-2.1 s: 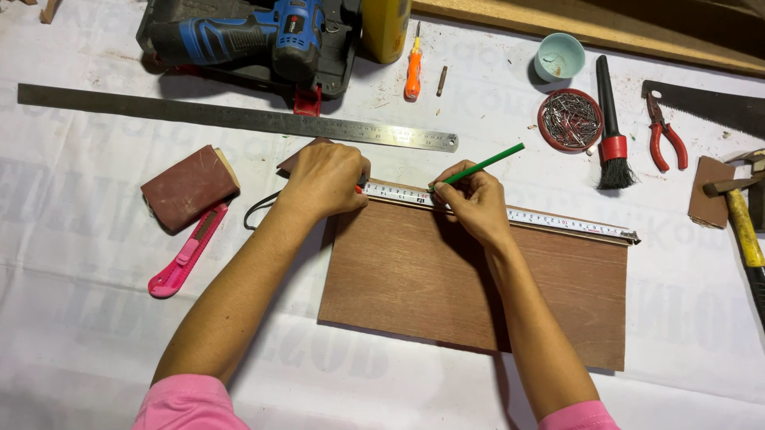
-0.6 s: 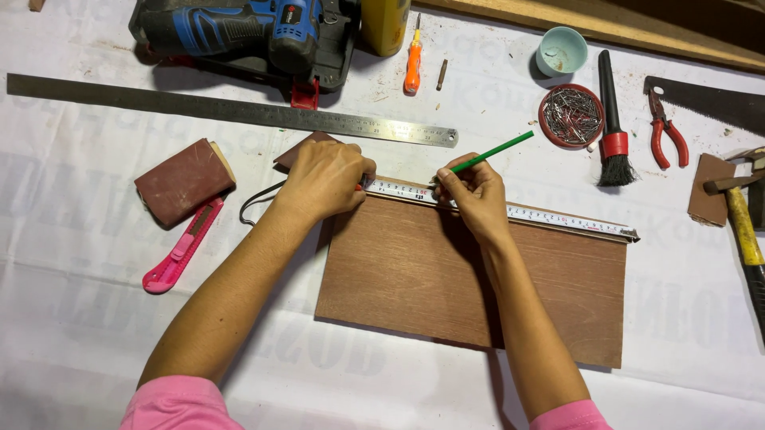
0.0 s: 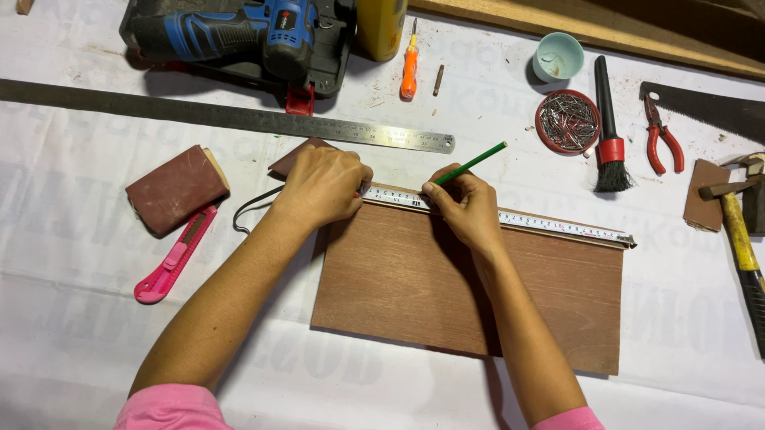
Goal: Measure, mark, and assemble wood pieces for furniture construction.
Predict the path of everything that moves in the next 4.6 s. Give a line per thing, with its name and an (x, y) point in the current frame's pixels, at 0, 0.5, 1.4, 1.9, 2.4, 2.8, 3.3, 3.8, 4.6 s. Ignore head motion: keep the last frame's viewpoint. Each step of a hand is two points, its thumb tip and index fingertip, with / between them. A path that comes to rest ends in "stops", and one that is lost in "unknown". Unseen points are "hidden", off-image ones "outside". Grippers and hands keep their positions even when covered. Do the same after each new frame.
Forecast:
green pencil: (466, 166) (505, 166) (551, 183) (547, 185) (542, 184) (532, 185) (551, 182) (558, 183) (614, 206)
orange tape measure: (347, 188) (347, 189) (341, 186) (378, 166) stops
left hand: (353, 193)/(356, 188) (352, 190)/(359, 187) (356, 191)/(364, 181) (453, 225)/(468, 206) (464, 223)/(479, 211) (465, 224)/(480, 210) (467, 224)/(477, 210) (490, 227)/(493, 221) (500, 234)/(492, 234)
right hand: (423, 188)/(428, 190) (464, 171)/(467, 172) (506, 193)/(508, 195) (502, 196)/(505, 198) (497, 197)/(500, 199) (492, 201)/(494, 204) (503, 191)/(506, 193) (513, 188)/(518, 189) (563, 210)/(567, 212)

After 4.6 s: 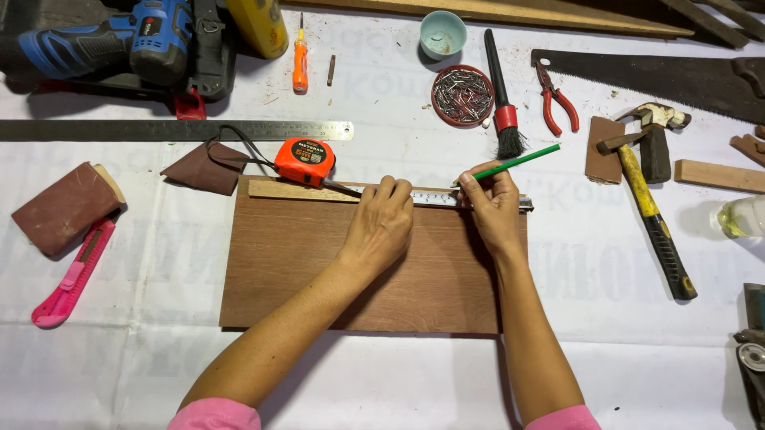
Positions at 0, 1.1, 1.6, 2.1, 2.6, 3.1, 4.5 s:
left hand: (406, 209)/(399, 210) (416, 210)/(431, 185) (415, 210)/(431, 185) (419, 208)/(432, 184) (418, 214)/(429, 192) (425, 212)/(439, 189) (432, 215)/(443, 195)

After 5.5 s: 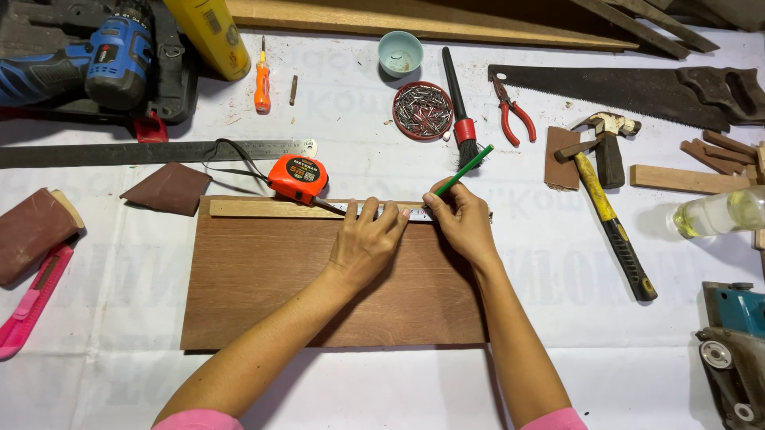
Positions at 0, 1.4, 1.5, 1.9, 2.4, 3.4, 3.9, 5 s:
green pencil: (459, 174) (470, 186) (444, 204) (417, 242) (419, 235) (474, 243) (568, 200) (565, 177)
orange tape measure: (298, 178) (298, 178) (298, 178) (298, 178) (359, 214) (452, 241) (541, 196) (550, 163)
left hand: (394, 226)/(404, 209) (392, 227)/(404, 211) (391, 227)/(402, 212) (374, 221)/(381, 205) (362, 219)/(361, 183) (438, 258)/(443, 232) (521, 223)/(539, 198) (544, 191)/(553, 162)
right hand: (427, 195)/(429, 198) (437, 193)/(431, 193) (428, 203)/(421, 201) (414, 229)/(413, 218) (412, 227)/(412, 220) (476, 259)/(476, 238) (556, 223)/(558, 206) (566, 195)/(570, 179)

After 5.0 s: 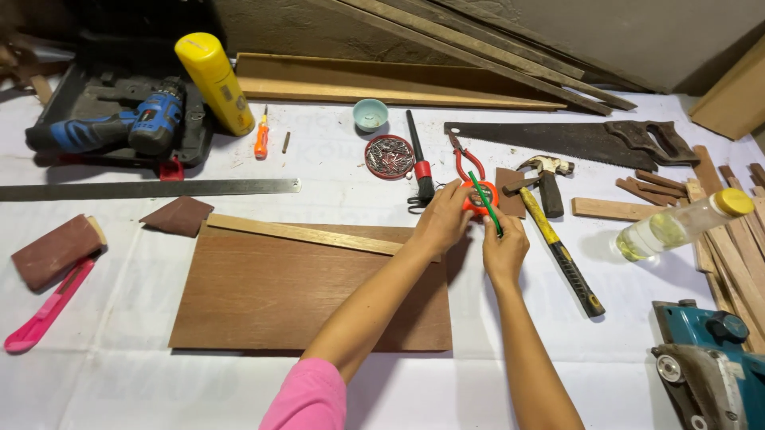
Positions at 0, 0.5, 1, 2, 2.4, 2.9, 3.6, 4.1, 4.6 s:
green pencil: (486, 204) (339, 230) (160, 270) (73, 244) (100, 260) stops
orange tape measure: (479, 197) (461, 201) stops
left hand: (469, 215)/(470, 189) (345, 248)/(348, 232) (148, 281)/(148, 266) (72, 250)/(71, 245) outside outside outside outside outside
right hand: (488, 218)/(491, 205) (366, 242)/(360, 224) (184, 272)/(169, 262) (96, 240)/(72, 236) outside outside outside outside outside

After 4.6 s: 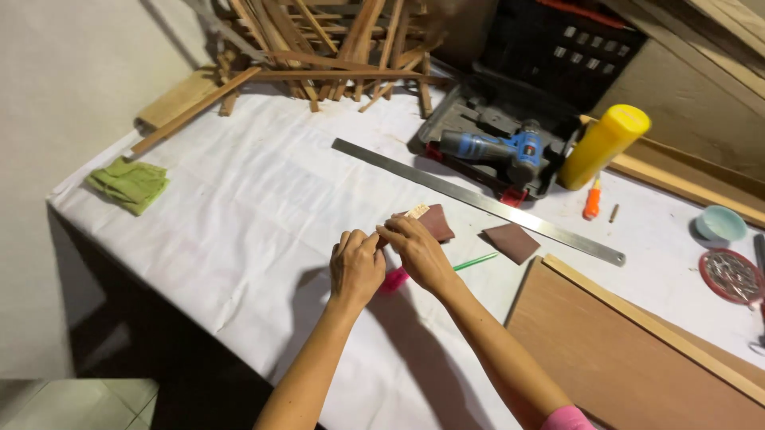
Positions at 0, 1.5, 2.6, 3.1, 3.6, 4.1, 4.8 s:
long wooden strip: (660, 331) (660, 331) (637, 333) (629, 332) (622, 325) (635, 314) (628, 312)
short wooden strip: (388, 233) (733, 429) (732, 429) (732, 429) (729, 428) outside outside
left hand: (379, 250)/(380, 236) outside/(722, 423) (718, 381)/(734, 372) (712, 383)/(728, 373) (741, 414)/(740, 381) outside outside
right hand: (398, 241)/(380, 227) outside/(734, 416) outside outside outside outside outside

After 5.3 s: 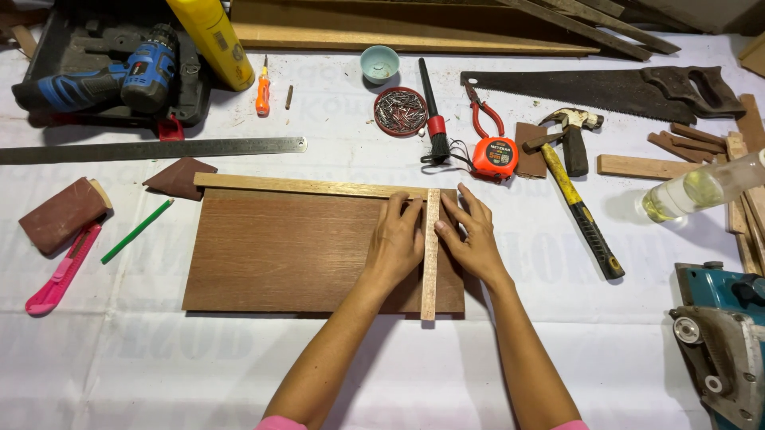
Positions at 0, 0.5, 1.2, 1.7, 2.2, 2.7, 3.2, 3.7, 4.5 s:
left hand: (416, 231)/(417, 199) (414, 214)/(420, 191) (413, 212)/(419, 194) (400, 212)/(419, 195) (406, 219)/(413, 202) (338, 238)/(334, 219) (285, 218)/(282, 198) (351, 145)/(354, 129) (389, 108)/(392, 106)
right hand: (437, 225)/(441, 197) (436, 225)/(441, 196) (435, 224)/(440, 195) (435, 225)/(440, 197) (426, 224)/(426, 192) (345, 245)/(334, 211) (298, 224)/(293, 191) (362, 154)/(360, 129) (406, 119)/(402, 110)

